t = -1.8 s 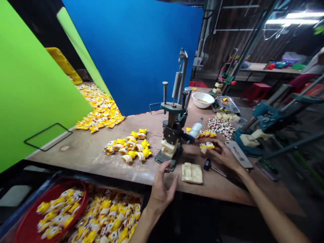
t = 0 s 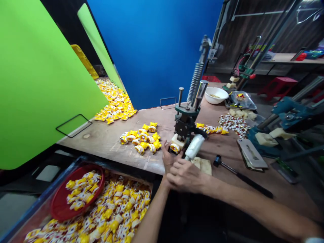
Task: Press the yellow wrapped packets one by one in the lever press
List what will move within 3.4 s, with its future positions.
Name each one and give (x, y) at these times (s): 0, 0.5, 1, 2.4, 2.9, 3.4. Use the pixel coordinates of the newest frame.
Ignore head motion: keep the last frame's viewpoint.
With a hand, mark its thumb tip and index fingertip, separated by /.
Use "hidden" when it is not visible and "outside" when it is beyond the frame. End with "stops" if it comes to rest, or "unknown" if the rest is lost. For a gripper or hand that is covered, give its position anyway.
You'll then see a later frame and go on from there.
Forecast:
press lever with white sleeve: hidden (205, 126) (205, 126) (193, 146) (206, 126) (206, 126)
yellow and white packet: hidden (167, 149) (134, 135) hidden hidden hidden
yellow and white packet: hidden hidden hidden hidden (172, 147) (131, 138)

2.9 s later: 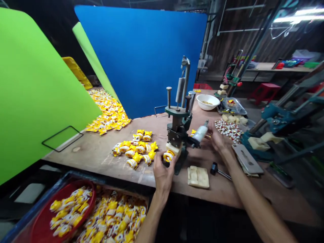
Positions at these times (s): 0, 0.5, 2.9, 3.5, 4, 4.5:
press lever with white sleeve: (201, 132) (201, 132) (201, 132) (201, 132) (203, 131) (200, 140)
yellow and white packet: (169, 156) (126, 148) hidden hidden hidden hidden
left hand: (174, 157)/(167, 154) (133, 146)/(123, 144) (147, 145)/(141, 140) (172, 164)/(163, 157) (180, 157)/(162, 148) unknown
right hand: (212, 115)/(201, 123) (198, 132)/(196, 132) unknown

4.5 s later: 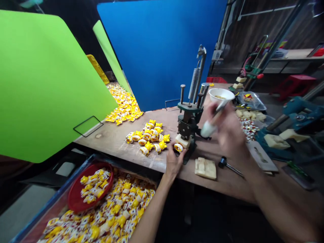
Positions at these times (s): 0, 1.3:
press lever with white sleeve: (208, 128) (216, 127)
right hand: (215, 119)/(202, 120) (158, 141)/(157, 129)

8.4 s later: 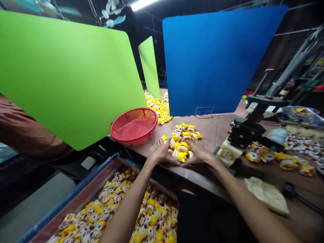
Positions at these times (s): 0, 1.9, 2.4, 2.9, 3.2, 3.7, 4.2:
large bunch of yellow packets: (180, 150) (120, 185) hidden hidden hidden hidden hidden
small bunch of yellow packets: (187, 131) (187, 131) (187, 131) (178, 145) (173, 153) (106, 224) hidden
left hand: (177, 167)/(171, 139) (115, 177)/(109, 180) (174, 148)/(165, 132) unknown
right hand: (186, 168)/(185, 141) (120, 177)/(123, 171) (179, 145)/(182, 126) unknown

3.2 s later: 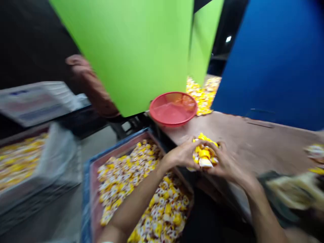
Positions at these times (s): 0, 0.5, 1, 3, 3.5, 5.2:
small bunch of yellow packets: (205, 153) (132, 179) hidden hidden hidden hidden
left hand: (197, 172)/(205, 144) (133, 190)/(135, 170) (140, 170)/(135, 161) (203, 190)/(192, 175) outside/(300, 219) (286, 196)/(272, 181)
right hand: (204, 167)/(200, 144) (136, 190)/(134, 172) (144, 149)/(142, 139) outside outside outside

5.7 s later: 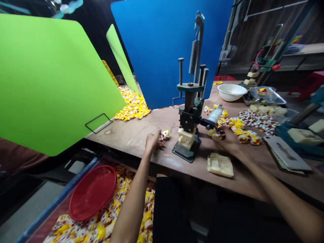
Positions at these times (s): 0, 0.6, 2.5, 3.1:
yellow and white packet: (164, 136) (159, 120) stops
yellow and white packet: hidden (186, 154) (175, 144) (153, 126)
left hand: (162, 128)/(162, 134) (182, 154)/(180, 154) (178, 144)/(169, 144) (176, 146)/(177, 147)

